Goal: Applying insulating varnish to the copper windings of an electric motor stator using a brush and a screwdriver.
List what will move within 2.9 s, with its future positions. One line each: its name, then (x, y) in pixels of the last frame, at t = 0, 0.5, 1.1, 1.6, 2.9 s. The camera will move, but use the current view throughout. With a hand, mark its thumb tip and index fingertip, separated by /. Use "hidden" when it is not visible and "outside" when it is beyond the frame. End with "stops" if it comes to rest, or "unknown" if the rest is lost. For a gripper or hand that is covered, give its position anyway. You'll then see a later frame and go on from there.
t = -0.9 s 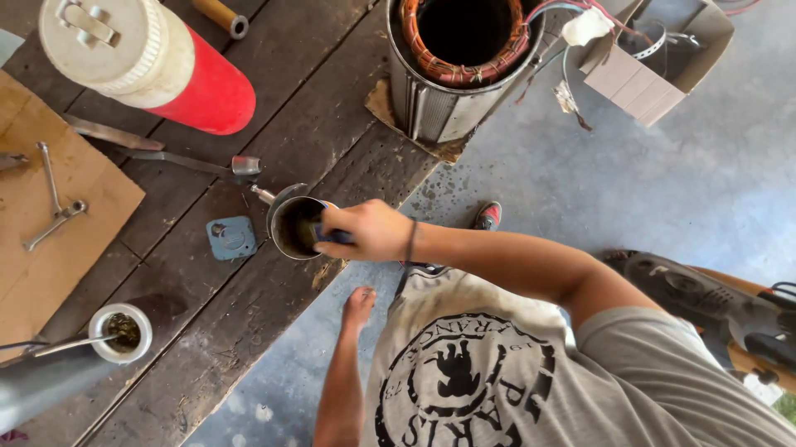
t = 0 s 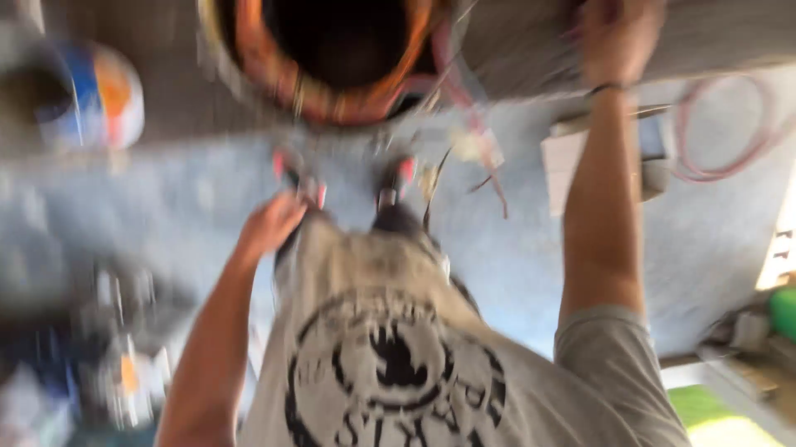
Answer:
purple rag: hidden (516, 136) (335, 155) (344, 141) (283, 131)
left hand: (296, 215)/(293, 200) (238, 246)/(230, 227) (172, 205)/(190, 204) (123, 262)/(140, 257) (96, 294)/(125, 277)
right hand: (582, 20)/(585, 10) (511, 139)/(525, 122) (342, 170)/(337, 172) (359, 150)/(342, 153) (290, 132)/(284, 131)

